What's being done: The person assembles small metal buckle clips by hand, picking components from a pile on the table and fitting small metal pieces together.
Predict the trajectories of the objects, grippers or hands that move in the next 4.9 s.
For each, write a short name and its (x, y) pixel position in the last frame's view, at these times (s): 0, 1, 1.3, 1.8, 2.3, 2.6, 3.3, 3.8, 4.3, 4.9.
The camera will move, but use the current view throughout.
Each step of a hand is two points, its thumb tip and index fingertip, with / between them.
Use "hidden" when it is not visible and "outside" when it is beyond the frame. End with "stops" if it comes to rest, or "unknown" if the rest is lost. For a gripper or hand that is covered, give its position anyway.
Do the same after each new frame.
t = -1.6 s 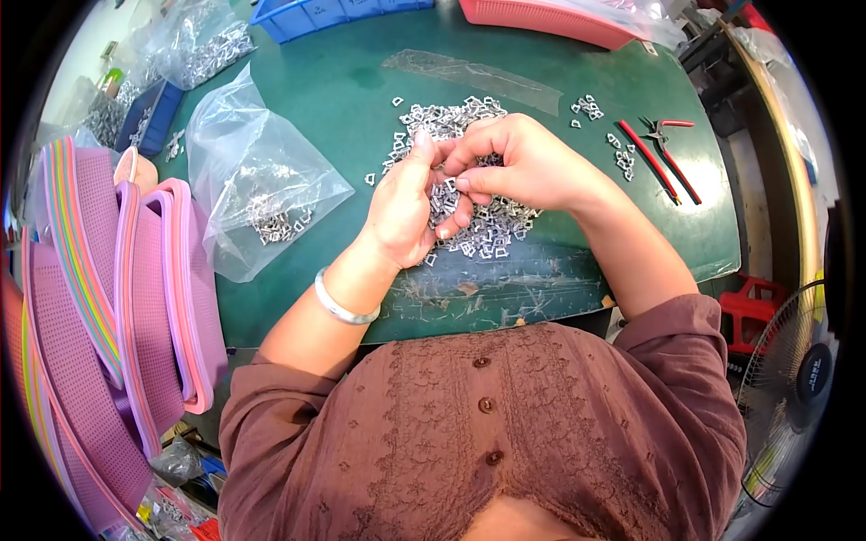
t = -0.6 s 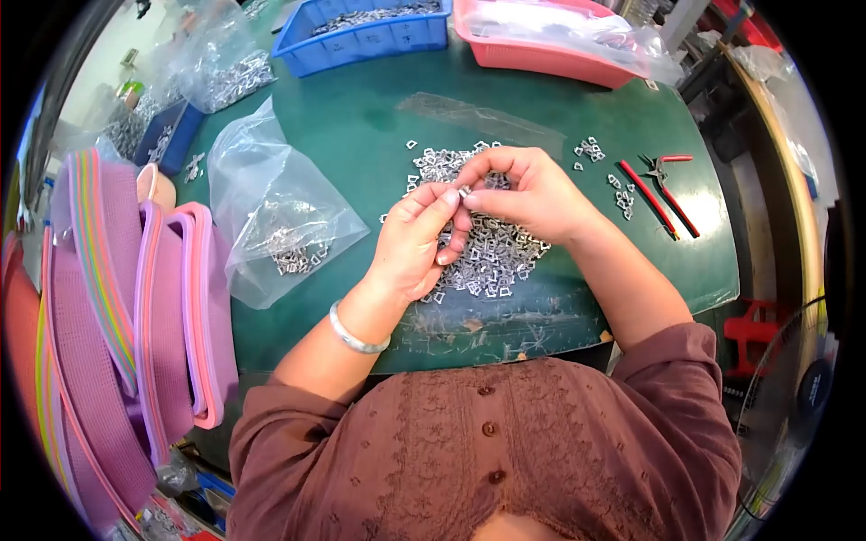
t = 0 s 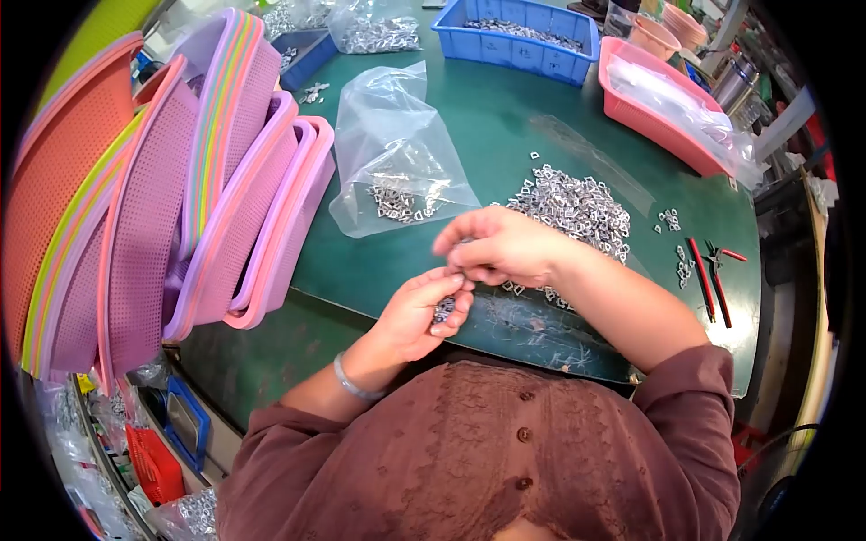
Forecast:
right hand: (458, 262)/(442, 254) (392, 188)/(375, 175) (454, 235)/(433, 221) (589, 290)/(582, 284) (591, 300)/(587, 295) (594, 301)/(593, 295) (598, 304)/(596, 293) (596, 306)/(594, 294) (602, 303)/(601, 292) (604, 301)/(601, 289)

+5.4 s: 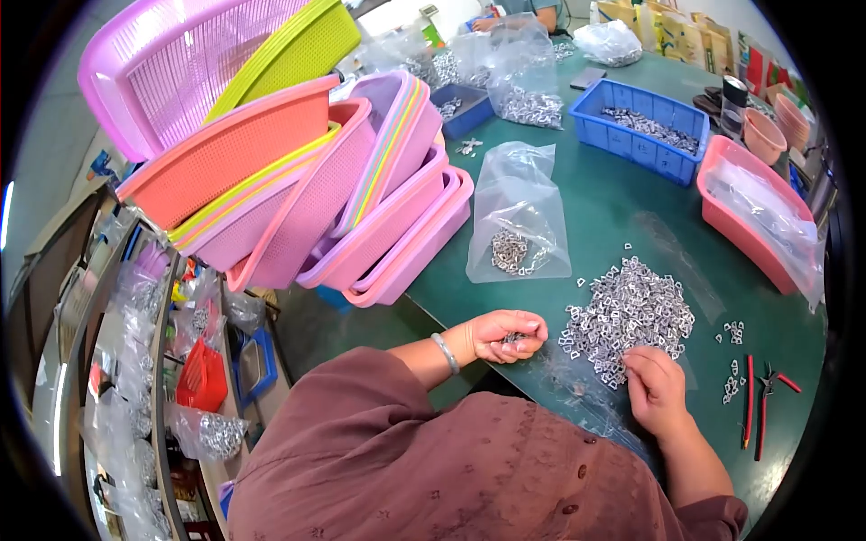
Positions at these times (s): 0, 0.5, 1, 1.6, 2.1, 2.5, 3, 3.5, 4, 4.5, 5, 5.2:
handful of small silver buckles: (513, 338) (514, 339) (515, 340) (518, 342) (520, 335) (515, 330) (514, 309) (590, 314) (629, 322) (625, 325) (626, 333) (621, 332)
left hand: (534, 323)/(541, 337) (536, 326)/(541, 342) (537, 325)/(541, 344) (538, 325)/(537, 342) (536, 313)/(547, 326) (535, 305)/(546, 314) (530, 285)/(542, 294) (592, 269)/(616, 291) (637, 277)/(658, 299) (636, 271)/(662, 306) (644, 310)/(651, 322) (645, 309)/(647, 321)
right hand: (631, 370)/(630, 361) (795, 376)/(812, 329) (737, 471)/(750, 446) (721, 500)/(738, 474) (700, 368)/(704, 348) (642, 413)/(645, 397) (619, 406)/(620, 392) (604, 350)/(611, 330) (645, 324)/(644, 315) (642, 329)/(641, 316) (656, 319)/(654, 320) (656, 320)/(653, 320)

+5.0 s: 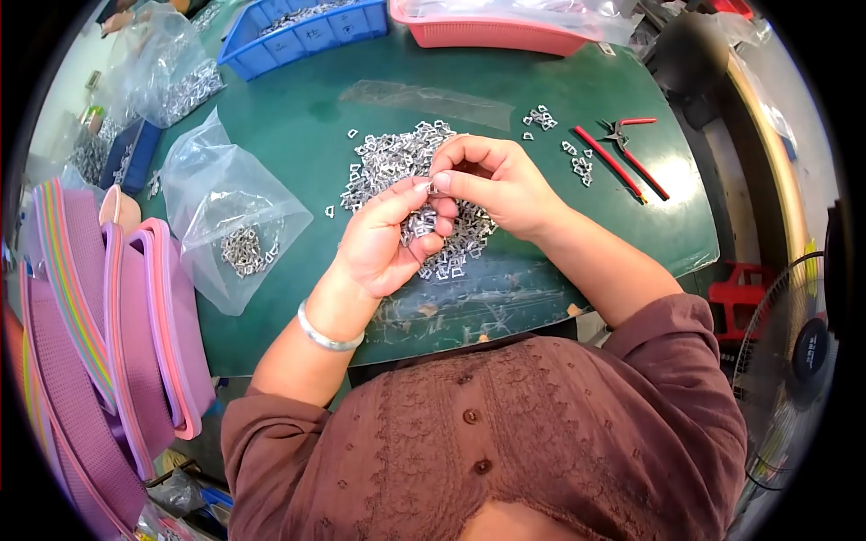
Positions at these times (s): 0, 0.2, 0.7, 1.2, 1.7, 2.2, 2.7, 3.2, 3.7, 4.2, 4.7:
small metal buckle clip: (430, 187) (429, 186) (426, 185) (442, 170) hidden hidden hidden hidden hidden hidden hidden
small metal buckle clip: hidden hidden hidden hidden hidden hidden (439, 195) (440, 191) (436, 187) (433, 185) (466, 162)
left hand: (418, 182)/(438, 185) (418, 180)/(432, 190) (412, 175)/(424, 198) (397, 166)/(429, 186) (388, 161)/(451, 181) (418, 179)/(450, 193) (430, 186)/(451, 205) (431, 188)/(446, 202) (425, 187)/(438, 197) (421, 185)/(435, 197) (382, 159)/(441, 174)
right hand: (440, 180)/(440, 181) (442, 180)/(438, 183) (440, 185)/(434, 184) (455, 169)/(449, 162) (448, 211)/(442, 208) (448, 211)/(442, 207) (456, 198)/(453, 195) (455, 189)/(449, 186) (450, 185)/(436, 182) (448, 184)/(435, 182) (473, 160)/(464, 153)

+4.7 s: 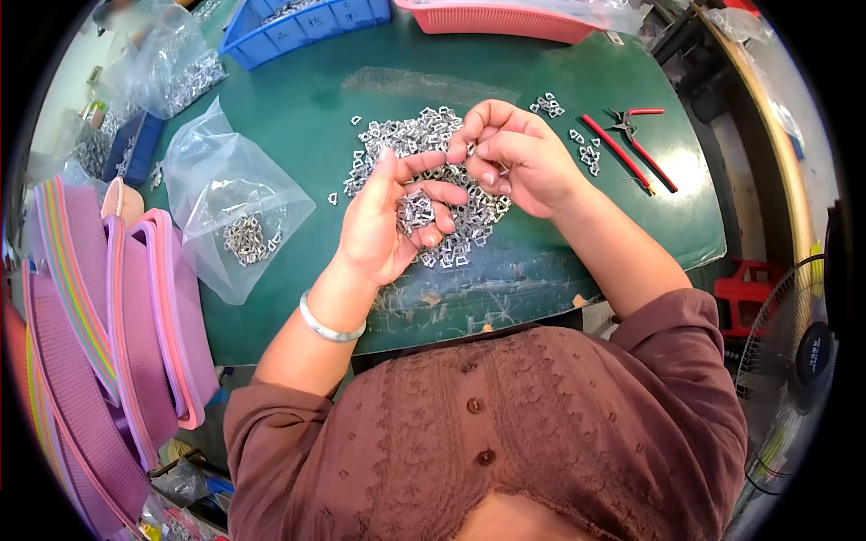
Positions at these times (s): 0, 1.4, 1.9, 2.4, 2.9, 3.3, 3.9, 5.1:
handful of small silver buckles: (415, 211) (423, 219) (434, 232) (431, 228) (427, 226) (427, 227) (426, 229) (421, 214)
small metal buckle clip: hidden hidden hidden (437, 200) (442, 177) (444, 178) hidden hidden
left hand: (384, 146)/(445, 161) (395, 150)/(452, 176) (386, 144)/(470, 169) (390, 147)/(464, 186) (438, 184)/(444, 192) (438, 182)/(444, 183) (382, 145)/(465, 175) (419, 167)/(440, 181)
right hand: (478, 146)/(469, 139) (468, 153)/(458, 149) (449, 217)/(435, 215) (453, 202)/(453, 201) (453, 183)/(450, 174) (454, 179)/(449, 175) (450, 218)/(439, 213) (451, 172)/(449, 172)

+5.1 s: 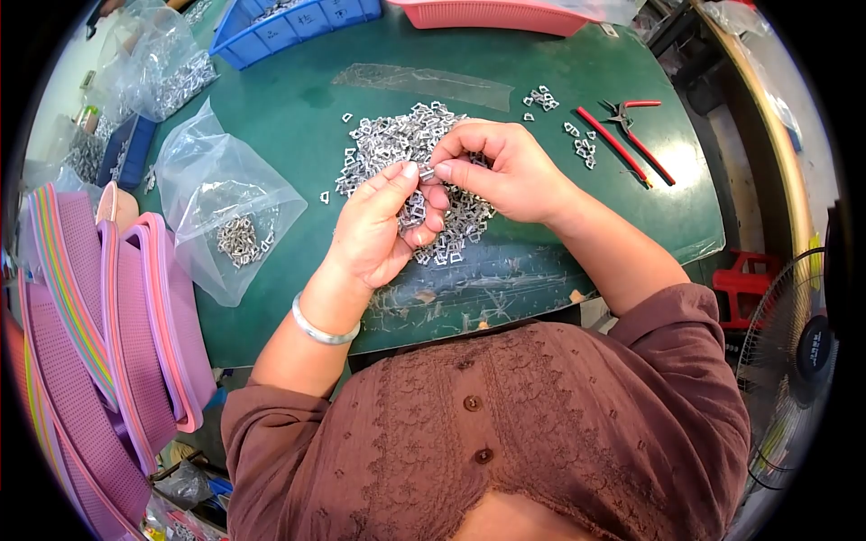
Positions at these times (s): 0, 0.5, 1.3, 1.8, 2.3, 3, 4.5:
small metal buckle clip: (426, 172) (426, 168) (427, 164) (440, 161) hidden hidden hidden
left hand: (410, 163)/(432, 177) (414, 167)/(429, 178) (424, 178)/(432, 164) (425, 173)/(441, 173) (369, 141)/(455, 169) (421, 171)/(432, 178) (454, 213)/(434, 147)
right hand: (443, 168)/(440, 168) (447, 176)/(440, 168) (447, 161)/(443, 155) (448, 158)/(445, 157) (443, 200)/(430, 193) (446, 183)/(440, 172) (440, 201)/(434, 196)

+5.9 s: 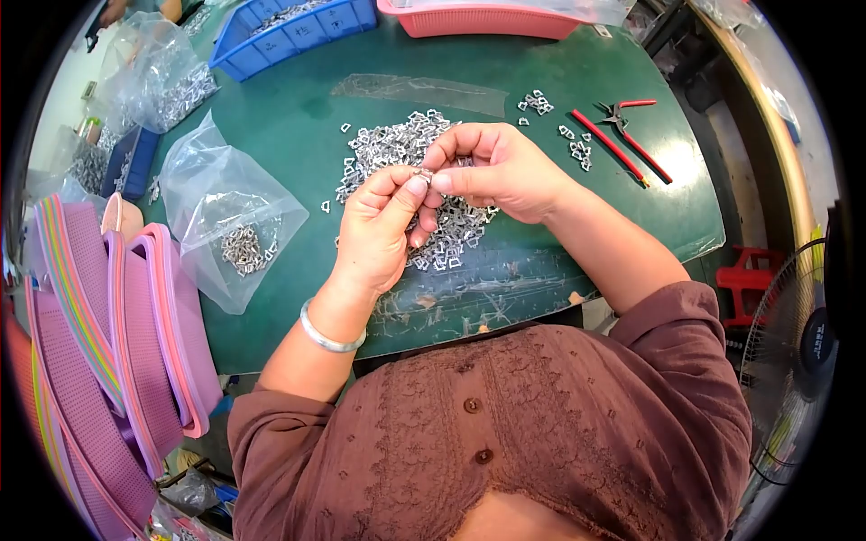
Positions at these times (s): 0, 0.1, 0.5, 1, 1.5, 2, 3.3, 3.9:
small metal buckle clip: (424, 176) (425, 175) (458, 160) hidden hidden hidden hidden hidden
small metal buckle clip: hidden hidden hidden hidden hidden hidden (426, 205) (428, 184)
left hand: (418, 180)/(430, 180) (418, 181)/(432, 181) (417, 182)/(435, 166) (419, 189)/(430, 165) (363, 149)/(440, 160) (358, 154)/(443, 165) (370, 154)/(450, 178) (416, 178)/(426, 187)
right hand: (440, 171)/(435, 168) (437, 172)/(434, 170) (460, 159)/(445, 149) (437, 196)/(430, 193) (454, 160)/(440, 158) (437, 214)/(424, 212) (440, 195)/(429, 197) (438, 181)/(428, 172)

